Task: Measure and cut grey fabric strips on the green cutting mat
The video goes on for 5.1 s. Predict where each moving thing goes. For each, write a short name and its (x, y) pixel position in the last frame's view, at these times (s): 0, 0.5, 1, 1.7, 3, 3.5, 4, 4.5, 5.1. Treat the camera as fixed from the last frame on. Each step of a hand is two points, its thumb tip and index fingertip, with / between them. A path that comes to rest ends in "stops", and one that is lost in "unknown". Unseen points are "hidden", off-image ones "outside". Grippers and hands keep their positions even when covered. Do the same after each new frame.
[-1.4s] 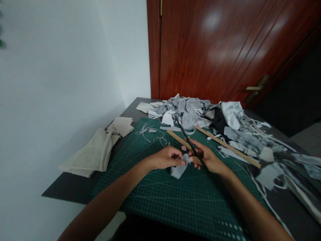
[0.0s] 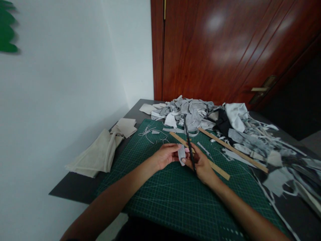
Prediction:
black tailor scissors: (190, 144) (190, 143) (180, 157) (178, 159) (178, 159) (177, 161) stops
grey fabric strip: (182, 153) (178, 149) (171, 144) (169, 142) (169, 142) (167, 142) stops
left hand: (183, 145)/(184, 148) (180, 139)/(178, 141) (172, 132)/(169, 137) (171, 133)/(172, 133) (168, 131)/(168, 138) (165, 128)/(165, 135) stops
right hand: (181, 161)/(184, 144) (181, 159)/(184, 143) (180, 172)/(174, 153) (179, 170)/(172, 157) (176, 170)/(172, 159) (176, 172)/(171, 162) stops

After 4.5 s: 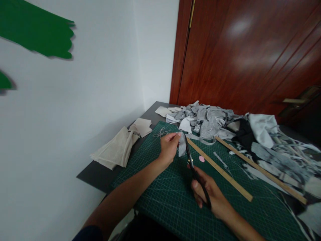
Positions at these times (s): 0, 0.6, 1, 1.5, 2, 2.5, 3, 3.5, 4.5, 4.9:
grey fabric strip: (182, 145) (182, 145) (182, 145) (182, 145) (182, 145) (184, 148) (181, 144) (180, 143) (183, 150) (185, 152)

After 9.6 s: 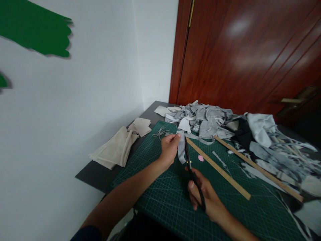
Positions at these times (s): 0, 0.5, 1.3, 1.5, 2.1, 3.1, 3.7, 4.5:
left hand: (182, 133)/(181, 141) (182, 133)/(181, 141) (182, 133)/(181, 141) (181, 133)/(181, 141) (182, 133)/(181, 142) (186, 136)/(184, 147) (187, 138)/(185, 148) (188, 139)/(185, 149)

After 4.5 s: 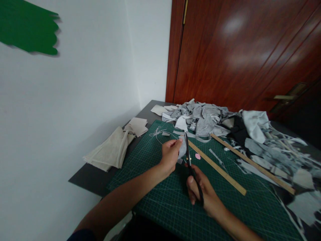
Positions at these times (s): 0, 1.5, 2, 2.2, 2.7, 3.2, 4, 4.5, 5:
black tailor scissors: (190, 165) (190, 167) (189, 167) (189, 167) (189, 166) (194, 162) (226, 156) stops
grey fabric strip: (183, 147) (182, 147) (182, 147) (182, 147) (182, 147) (182, 147) (181, 145) (187, 154) (182, 153)
left hand: (184, 138)/(181, 148) (183, 138)/(181, 147) (183, 138)/(182, 146) (183, 137)/(181, 147) (183, 138)/(181, 146) (183, 137)/(183, 143) (181, 134)/(180, 138) (183, 135)/(185, 137) (179, 132)/(178, 136)
right hand: (187, 175)/(184, 164) (187, 175)/(183, 166) (186, 176)/(182, 166) (186, 175)/(182, 166) (185, 176)/(182, 167) (189, 169)/(187, 162) (231, 164)/(224, 153) (192, 170)/(190, 152) (191, 166)/(186, 164)

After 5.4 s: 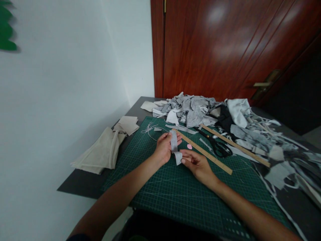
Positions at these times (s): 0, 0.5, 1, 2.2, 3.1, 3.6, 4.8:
grey fabric strip: (175, 147) (177, 146) (184, 147) (188, 153) (181, 147) (184, 146) (183, 145)
left hand: (173, 131)/(173, 134) (177, 133)/(175, 136) (184, 138)/(183, 141) (187, 144)/(186, 147) (181, 138)/(178, 140) (183, 139)/(180, 141) (184, 143)/(182, 139)
right hand: (181, 160)/(178, 152) (183, 162)/(178, 149) (187, 152)/(186, 150) (188, 149)/(188, 155) (182, 154)/(184, 159) (184, 151)/(184, 158) (190, 146)/(192, 149)

